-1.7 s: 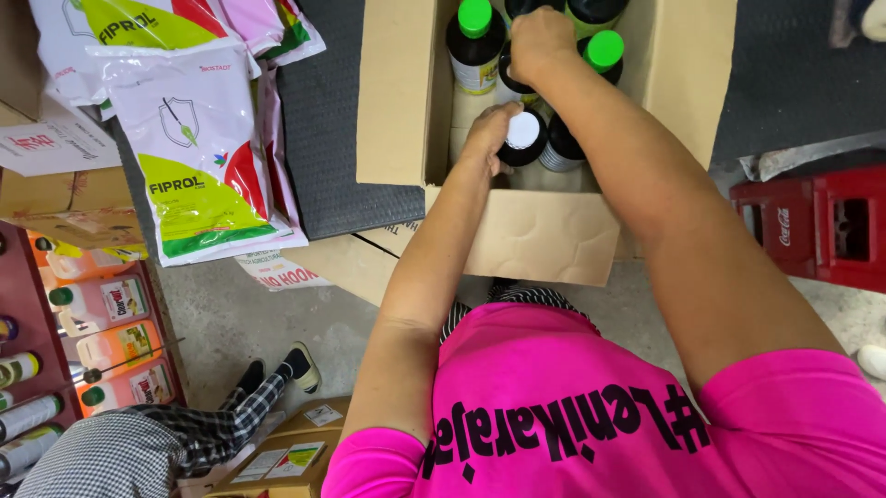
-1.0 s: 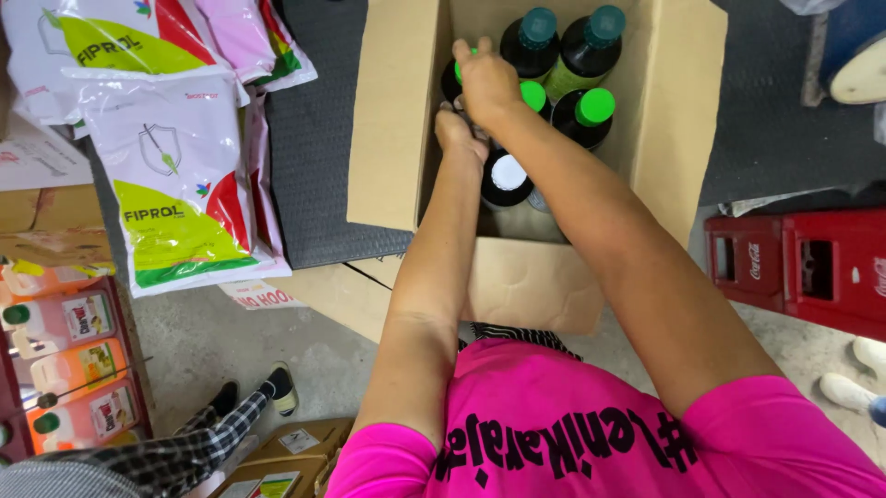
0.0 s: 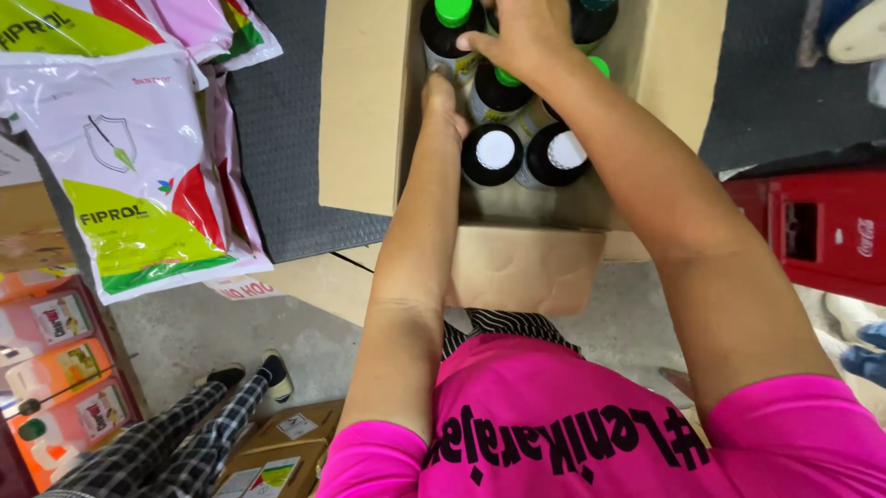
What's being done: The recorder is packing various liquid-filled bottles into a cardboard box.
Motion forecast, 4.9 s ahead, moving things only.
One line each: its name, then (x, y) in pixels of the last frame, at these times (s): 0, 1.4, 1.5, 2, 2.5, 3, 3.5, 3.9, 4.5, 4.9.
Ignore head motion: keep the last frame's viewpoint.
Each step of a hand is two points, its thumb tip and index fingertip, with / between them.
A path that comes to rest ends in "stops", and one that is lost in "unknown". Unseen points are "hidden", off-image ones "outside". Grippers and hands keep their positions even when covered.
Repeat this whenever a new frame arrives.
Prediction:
cardboard box: (523, 125) (523, 125) (523, 125) (523, 125) (523, 125) (523, 125) (508, 108) stops
dark bottle with green cap: (451, 35) (439, 27) (438, 23) (435, 30) (439, 31) (430, 35) (425, 42) (432, 15) stops
left hand: (435, 62)/(453, 61) (474, 46)/(421, 56) (470, 45)/(428, 51) (466, 53)/(437, 56) (464, 52)/(438, 58) (461, 58)/(436, 60) (370, 101)/(363, 74) (358, 97)/(373, 89) outside (307, 20)/(349, 12)
right hand: (464, 49)/(486, 3) (418, 11)/outside (438, 2)/outside (438, 20)/outside (443, 27)/outside (446, 25)/(436, 8) (434, 22)/outside (321, 88)/(315, 70) outside outside

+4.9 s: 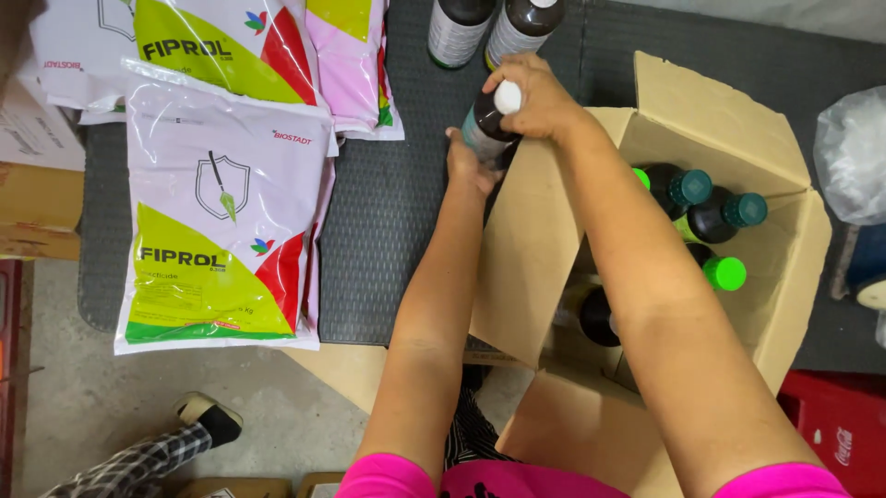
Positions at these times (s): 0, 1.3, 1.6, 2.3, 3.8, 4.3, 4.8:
white-capped bottle with teal and purple label: (491, 122) hidden hidden (626, 239) (587, 239) stops

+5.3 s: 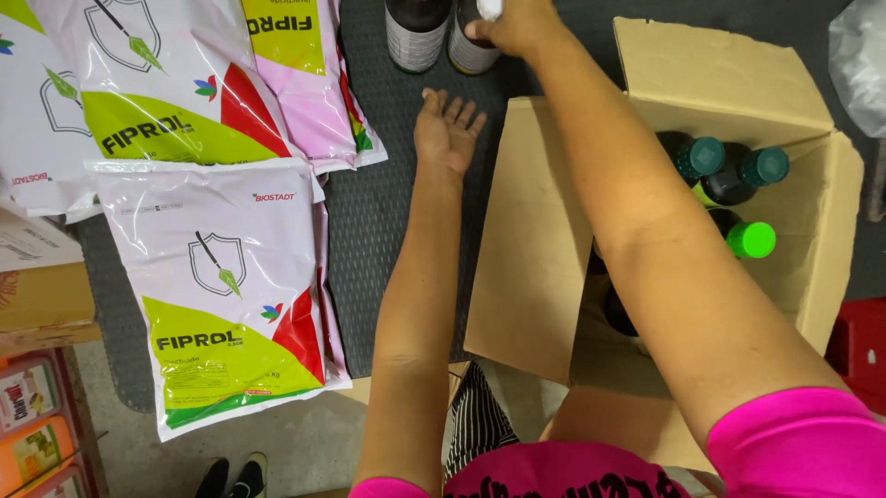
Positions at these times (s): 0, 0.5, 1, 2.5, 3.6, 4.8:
white-capped bottle with yellow-edged label: (473, 39) (433, 159) (528, 198) (589, 325) (589, 341) (589, 341)
white-capped bottle with white label: (417, 32) (417, 32) (417, 32) (417, 32) (417, 32) (652, 324)
left hand: (426, 90)/(444, 92) (396, 171)/(420, 166) (476, 172)/(502, 162) (545, 287)/(563, 273) (426, 98)/(440, 95) (481, 254)/(493, 231)
right hand: (470, 30)/outside (434, 170)/(433, 123) unknown

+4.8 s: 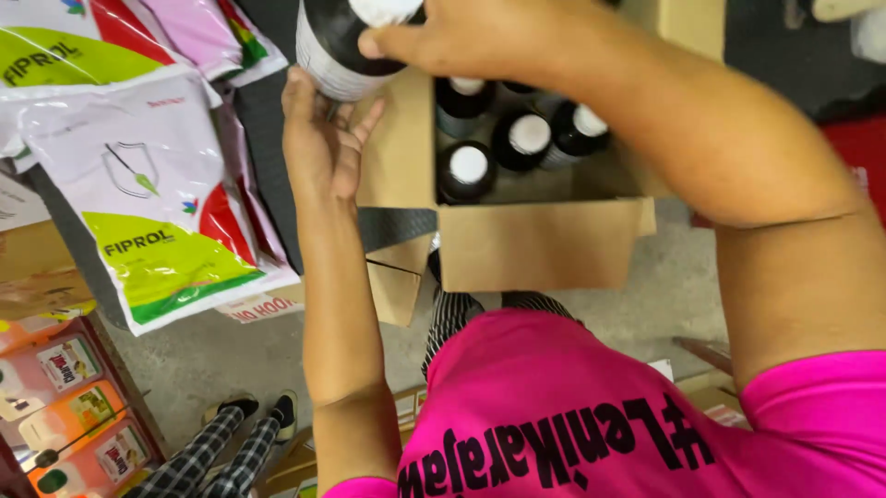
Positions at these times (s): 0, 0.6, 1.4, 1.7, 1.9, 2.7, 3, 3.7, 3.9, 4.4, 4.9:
cardboard box: (533, 118) (533, 118) (533, 118) (533, 118) (533, 118) (533, 118) (533, 118) (533, 118) (533, 118) (533, 118) (550, 104)
dark bottle with white cap: (522, 141) (521, 144) (520, 132) (519, 132) (519, 135) (523, 138) (525, 122) (549, 132) stops
dark bottle with white cap: (579, 131) (579, 131) (579, 131) (579, 131) (579, 131) (579, 131) (579, 131) (593, 129) (598, 127) (594, 128) (628, 138)
white-capped bottle with white label: (352, 41) (711, 185) (614, 188) (579, 189) (579, 189) (565, 188) (563, 182) (575, 171) (567, 174) (575, 177) (599, 191)
left hand: (300, 80)/(325, 68) (568, 147)/(563, 139) (528, 152)/(541, 119) (517, 129)/(538, 92) (513, 147)/(531, 107) (515, 141)/(527, 115) (521, 126)/(536, 102) (573, 186)/(558, 149) (556, 189)/(555, 153) (569, 201)/(566, 160) (478, 264)/(457, 249)
right hand: (407, 57)/(454, 53) (673, 179)/(692, 116) (626, 190)/(602, 157) (593, 198)/(558, 181) (582, 194)/(558, 171) (570, 190)/(551, 171) (559, 195)/(547, 169) (596, 141)/(573, 111) (591, 141)/(575, 106) (581, 128)/(565, 92) unknown

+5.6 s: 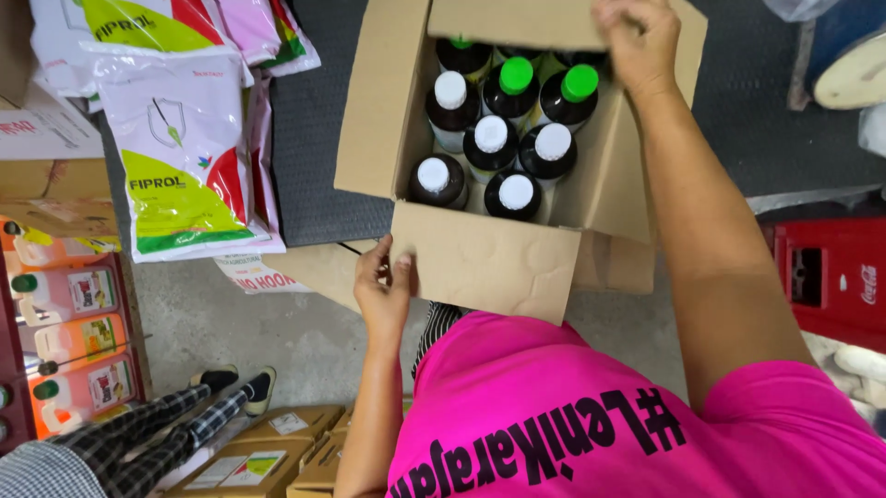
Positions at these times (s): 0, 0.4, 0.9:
cardboard box: (509, 141) (510, 131) (514, 122)
left hand: (404, 256)/(387, 236) (397, 214)/(393, 190) (505, 233)/(506, 189)
right hand: outside (583, 65)/(581, 52) (599, 153)/(588, 146)

